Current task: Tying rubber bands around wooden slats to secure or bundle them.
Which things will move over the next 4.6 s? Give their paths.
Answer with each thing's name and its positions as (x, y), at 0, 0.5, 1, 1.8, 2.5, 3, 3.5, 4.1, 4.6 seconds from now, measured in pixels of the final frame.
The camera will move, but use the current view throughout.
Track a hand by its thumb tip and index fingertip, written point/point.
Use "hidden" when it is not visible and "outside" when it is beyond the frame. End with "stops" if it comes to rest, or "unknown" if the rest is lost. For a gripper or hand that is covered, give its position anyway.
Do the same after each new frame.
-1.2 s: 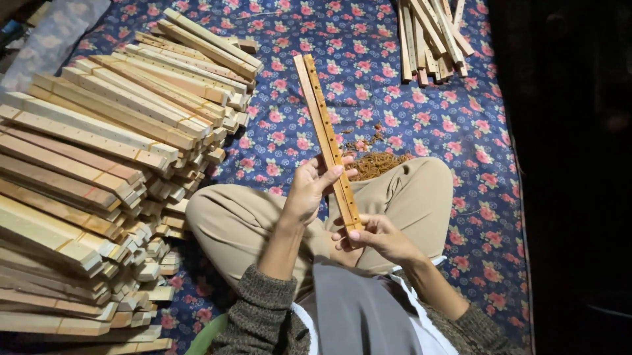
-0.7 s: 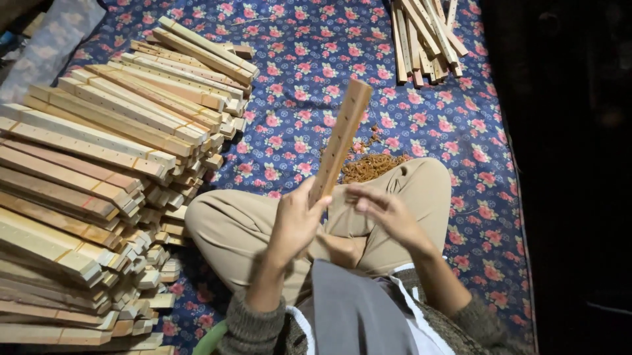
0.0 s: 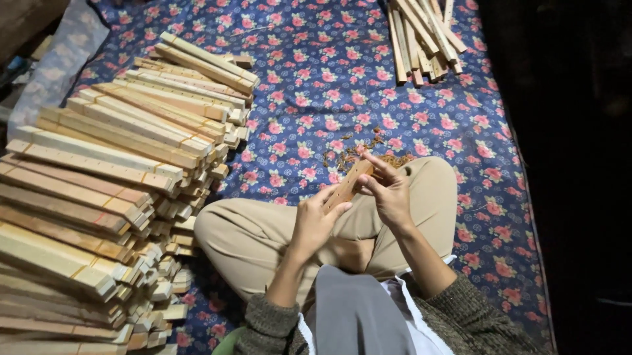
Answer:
bundle of drilled wooden slats: (334, 202) (312, 231) (298, 242) (303, 225) (307, 225) (292, 223) (301, 224) (312, 154) (330, 140)
orange rubber band: hidden hidden hidden (362, 158) hidden hidden (387, 187) (362, 198) hidden
left hand: (351, 207)/(343, 186) (354, 212)/(344, 195) (336, 204)/(331, 216) (340, 185)/(339, 195) (346, 190)/(345, 194) (325, 180)/(319, 179) (354, 208)/(344, 199) (337, 169)/(315, 169) (360, 195)/(349, 189)
right hand: (359, 176)/(367, 152) (362, 173)/(366, 156) (364, 170)/(357, 164) (364, 162)/(363, 157) (385, 167)/(385, 163) (360, 242)/(364, 258) (373, 207)/(372, 169) (364, 204)/(354, 202) (350, 204)/(350, 211)

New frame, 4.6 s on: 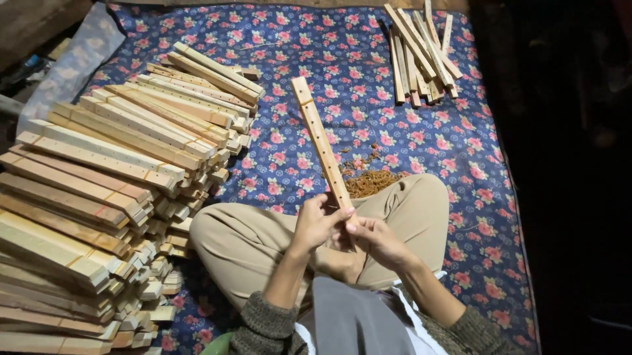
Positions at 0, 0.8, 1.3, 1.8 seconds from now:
bundle of drilled wooden slats: (327, 160) (332, 157) (334, 156) (72, 238)
left hand: (353, 214)/(343, 208) (352, 213)/(345, 201) (352, 212)/(347, 203) (181, 260)/(135, 262)
right hand: (343, 223)/(342, 230) (352, 224)/(345, 235) (345, 232)/(341, 218) (174, 278)/(150, 259)

